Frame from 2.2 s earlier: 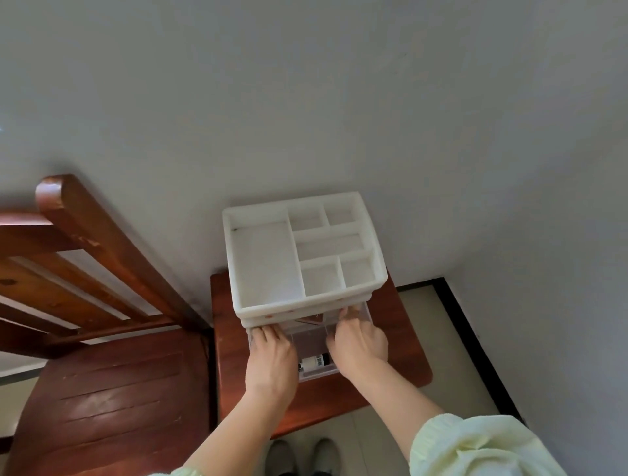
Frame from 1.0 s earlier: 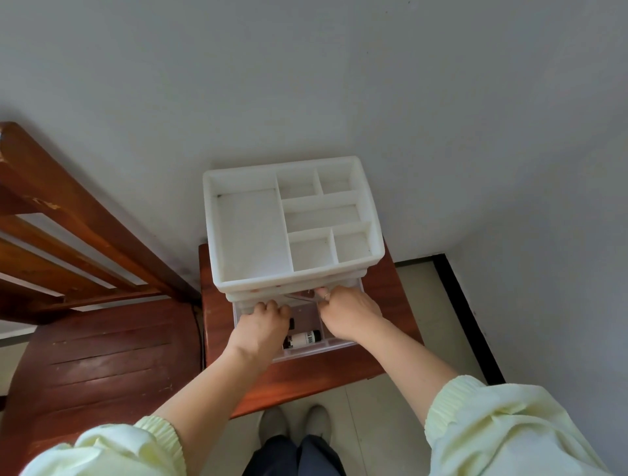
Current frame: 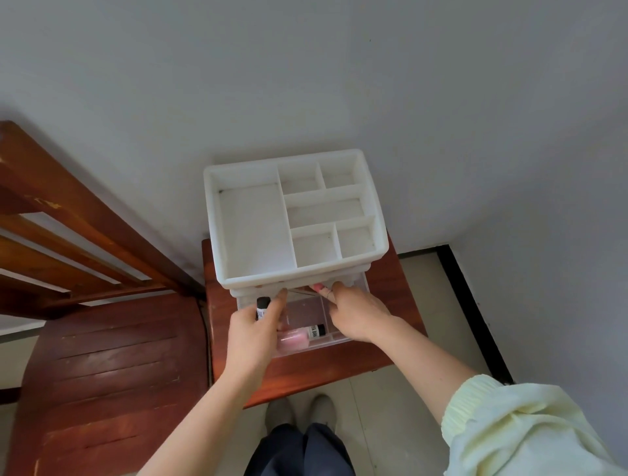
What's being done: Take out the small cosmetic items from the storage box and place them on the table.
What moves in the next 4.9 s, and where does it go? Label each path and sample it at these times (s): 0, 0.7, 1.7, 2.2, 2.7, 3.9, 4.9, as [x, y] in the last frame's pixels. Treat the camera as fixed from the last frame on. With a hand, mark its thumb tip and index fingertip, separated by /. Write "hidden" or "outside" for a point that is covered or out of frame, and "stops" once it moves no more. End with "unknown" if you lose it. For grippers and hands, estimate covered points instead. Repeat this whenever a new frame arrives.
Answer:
bunch of small black-capped cosmetic tubes: [275, 322] [293, 323] [301, 325] [294, 324] [302, 322] [291, 324] [267, 338]
pair of slim pink cosmetic sticks: [323, 292] [314, 301] [312, 304] [316, 313] [316, 308] [302, 309] [321, 310]
small clear square eyeshadow palette: hidden hidden hidden [317, 299] [321, 296] [327, 290] hidden
left hand: [283, 288]/[285, 310] [294, 334]/[293, 309] [301, 334]/[296, 329] [303, 337]/[287, 322] [299, 330]/[285, 326] [280, 328]/[275, 320] [286, 339]/[279, 346]
right hand: [333, 302]/[329, 296] [331, 307]/[334, 302] [323, 307]/[307, 278] [317, 317]/[319, 281] [340, 303]/[335, 289] [315, 314]/[303, 283] [345, 306]/[337, 293]

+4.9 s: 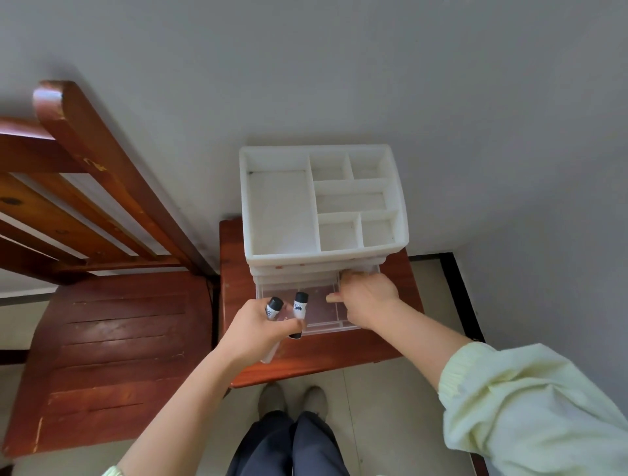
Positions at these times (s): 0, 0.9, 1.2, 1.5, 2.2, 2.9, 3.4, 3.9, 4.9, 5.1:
bunch of small black-capped cosmetic tubes: [285, 316] [268, 332] [275, 375] [293, 359] [300, 298] [384, 307] [489, 405] outside hidden hidden
pair of slim pink cosmetic sticks: [334, 297] [348, 298] [368, 372] [356, 361] [351, 295] [477, 320] outside hidden hidden hidden
small clear square eyeshadow palette: hidden [347, 304] [360, 381] [357, 367] [355, 297] [475, 327] outside hidden hidden hidden
clear plastic middle drawer: [320, 303] [320, 303] [320, 303] [320, 303] [321, 277] [311, 283] [311, 283] hidden hidden hidden
left hand: [302, 320]/[295, 325] [294, 324]/[293, 320] [301, 385]/[300, 377] [312, 370]/[295, 370] [315, 309]/[304, 283] [412, 321]/[394, 310] [526, 444]/[509, 432] outside unknown
right hand: [357, 295]/[349, 283] [346, 316]/[339, 278] [354, 411]/[359, 369] [359, 384]/[366, 353] [354, 305]/[356, 276] [453, 341]/[483, 322] outside unknown

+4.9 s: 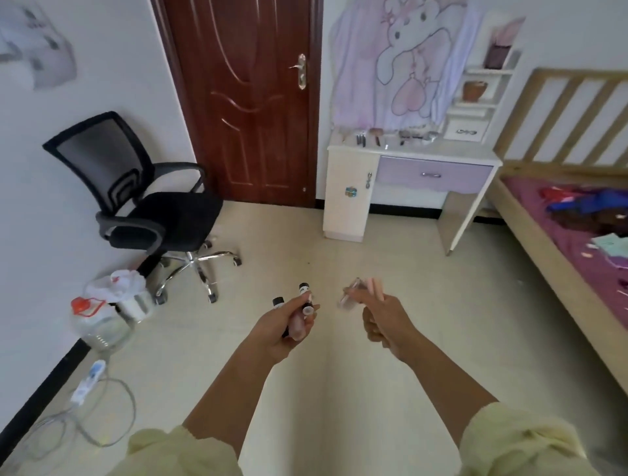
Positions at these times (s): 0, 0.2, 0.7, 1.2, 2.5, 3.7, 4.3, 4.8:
bunch of small black-capped cosmetic tubes: [297, 312] [339, 258] [409, 172] [412, 135] [420, 142] [413, 143] [414, 145] [418, 146]
pair of slim pink cosmetic sticks: [375, 290] [406, 235] hidden hidden [445, 128] [425, 132] [430, 135] [430, 137]
small clear square eyeshadow palette: [350, 294] [384, 252] [451, 170] [454, 124] [440, 143] stops
left hand: [313, 294]/[309, 296] [355, 242]/[350, 245] [421, 162]/[420, 163] [419, 126]/[420, 128] [428, 136]/[427, 140] [418, 140]/[416, 140] stops
right hand: [346, 292]/[352, 302] [380, 243]/[389, 257] [454, 156]/[448, 173] [458, 115]/[445, 125] [438, 136]/[446, 139] [420, 139]/[423, 148] [432, 144]/[433, 145] [429, 145]/[432, 146]

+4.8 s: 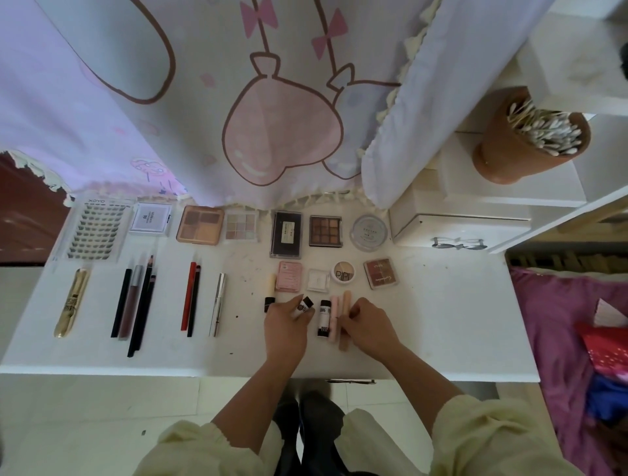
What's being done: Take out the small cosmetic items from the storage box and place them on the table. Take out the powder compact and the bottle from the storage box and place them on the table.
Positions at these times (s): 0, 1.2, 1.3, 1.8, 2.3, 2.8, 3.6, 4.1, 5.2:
pair of slim pink cosmetic sticks: [341, 318] [323, 318] [322, 318] [339, 354] [362, 406] hidden hidden hidden hidden
left hand: [311, 305]/[303, 294] [299, 314]/[283, 299] [297, 314]/[283, 298] [256, 342]/[250, 324] outside unknown
right hand: [342, 314]/[351, 318] [326, 314]/[334, 311] [326, 312]/[337, 310] [314, 331]/[319, 331] outside unknown

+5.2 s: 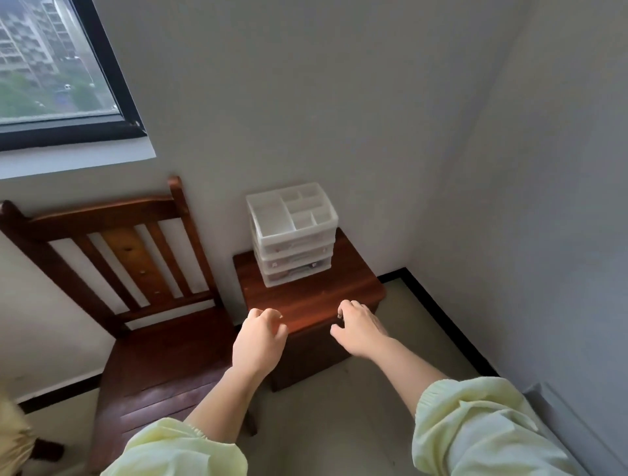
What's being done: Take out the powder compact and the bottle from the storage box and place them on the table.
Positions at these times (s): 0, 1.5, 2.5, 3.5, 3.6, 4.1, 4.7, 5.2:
round pink powder compact: hidden hidden [283, 273] [284, 275] [284, 271] [304, 245] [397, 294] outside
foundation bottle with black cap: hidden hidden [306, 266] [306, 267] [309, 267] [338, 248] [434, 321] outside
left hand: [282, 318]/[280, 310] [273, 266]/[263, 265] [290, 297]/[287, 284] [287, 293]/[293, 281] [291, 283]/[293, 273] [309, 251]/[302, 247] [402, 288]/[397, 289] outside
right hand: [334, 321]/[339, 313] [303, 274]/[302, 273] [318, 266]/[322, 270] [307, 271]/[314, 270] [310, 270]/[317, 271] [342, 251]/[341, 260] [446, 334]/[436, 330] outside

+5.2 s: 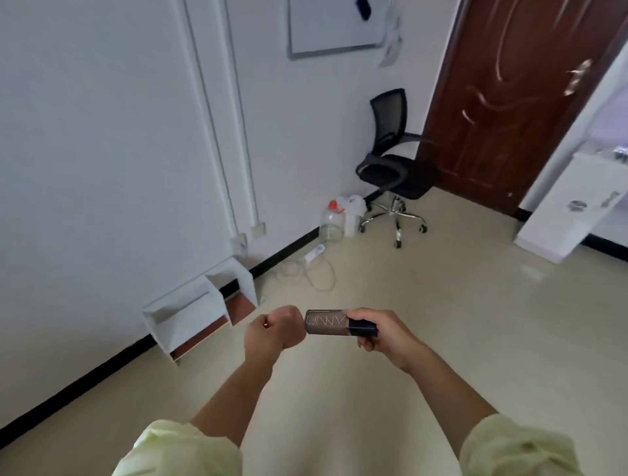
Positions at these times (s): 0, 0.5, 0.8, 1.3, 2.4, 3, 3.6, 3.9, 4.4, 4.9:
round pink powder compact: [287, 326] [541, 282] [627, 246] outside outside outside outside outside hidden hidden
foundation bottle with black cap: [339, 324] outside outside outside outside outside outside outside outside hidden
left hand: [286, 338]/[283, 336] [537, 273]/[531, 284] [627, 239]/[617, 247] outside outside outside outside outside outside outside
right hand: [347, 314]/[344, 327] outside outside outside outside outside outside outside outside outside

